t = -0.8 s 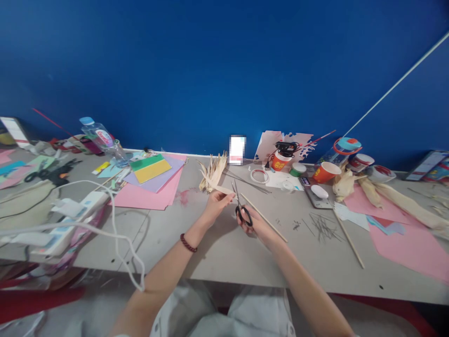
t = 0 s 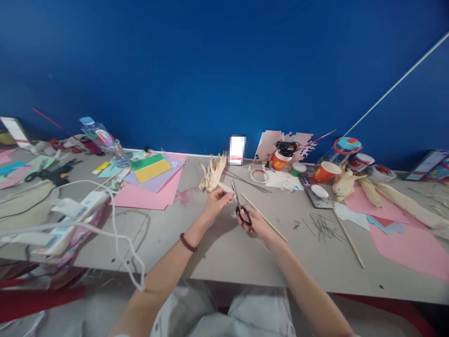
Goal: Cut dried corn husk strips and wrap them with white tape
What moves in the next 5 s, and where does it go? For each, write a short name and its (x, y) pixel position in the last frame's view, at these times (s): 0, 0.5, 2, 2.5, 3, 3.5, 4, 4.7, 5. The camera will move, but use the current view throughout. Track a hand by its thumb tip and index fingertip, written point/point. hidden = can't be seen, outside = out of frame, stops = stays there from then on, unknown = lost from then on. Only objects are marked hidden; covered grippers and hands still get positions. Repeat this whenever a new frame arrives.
long dried corn husk strip: (224, 186) (224, 185) (226, 182) (228, 178) (230, 178) (231, 178) (226, 182) (239, 183) (240, 182)
left hand: (233, 193)/(231, 199) (233, 193)/(230, 198) (233, 193)/(226, 186) (231, 191)/(226, 185) (232, 192)/(228, 187) (232, 192)/(228, 188) (234, 193)/(232, 199) stops

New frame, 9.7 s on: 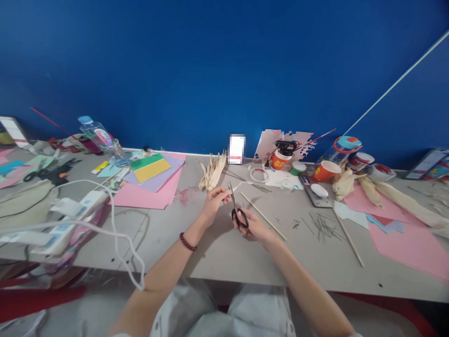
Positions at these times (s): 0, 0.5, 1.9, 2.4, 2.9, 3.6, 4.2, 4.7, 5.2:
long dried corn husk strip: (240, 184) (238, 186) (239, 191) (240, 191) (240, 191) (238, 192) (239, 194) stops

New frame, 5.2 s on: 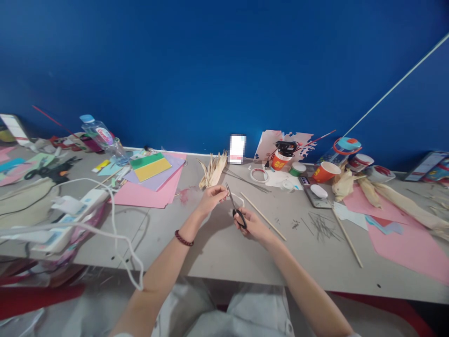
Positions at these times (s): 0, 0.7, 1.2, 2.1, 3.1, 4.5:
long dried corn husk strip: (237, 197) (237, 197) (236, 197) (228, 191) (209, 174) (234, 203)
left hand: (228, 192)/(227, 198) (230, 193)/(228, 199) (230, 195)/(228, 200) (225, 191)/(225, 194) (210, 181)/(209, 185) (232, 201)/(231, 205)
right hand: (234, 213)/(238, 219) (235, 213)/(238, 219) (236, 212)/(238, 218) (240, 211)/(242, 216) (242, 216)/(249, 217) (232, 198)/(231, 200)

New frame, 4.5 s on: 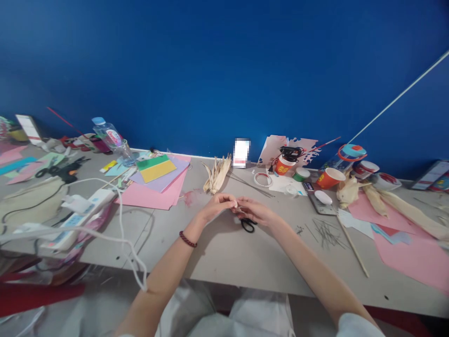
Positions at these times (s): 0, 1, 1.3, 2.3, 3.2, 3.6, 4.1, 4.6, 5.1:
long dried corn husk strip: (239, 207) (238, 180) (238, 186) hidden hidden hidden hidden hidden hidden
small corn husk piece: hidden hidden hidden hidden (235, 189) (235, 192) (239, 193) (237, 196) (238, 199)
left hand: (237, 204)/(236, 209) (217, 185)/(217, 189) (217, 185)/(217, 189) (214, 183)/(214, 188) (226, 189)/(225, 191) (229, 191)/(228, 193) (233, 195)/(231, 193) (232, 196)/(234, 193) (236, 197)/(237, 193)
right hand: (236, 202)/(236, 203) (247, 182)/(245, 178) (249, 185)/(245, 183) (227, 192)/(225, 195) (235, 191)/(233, 196) (235, 198)/(234, 202) (240, 199)/(240, 201) (238, 200)/(238, 202) (245, 199)/(239, 201)

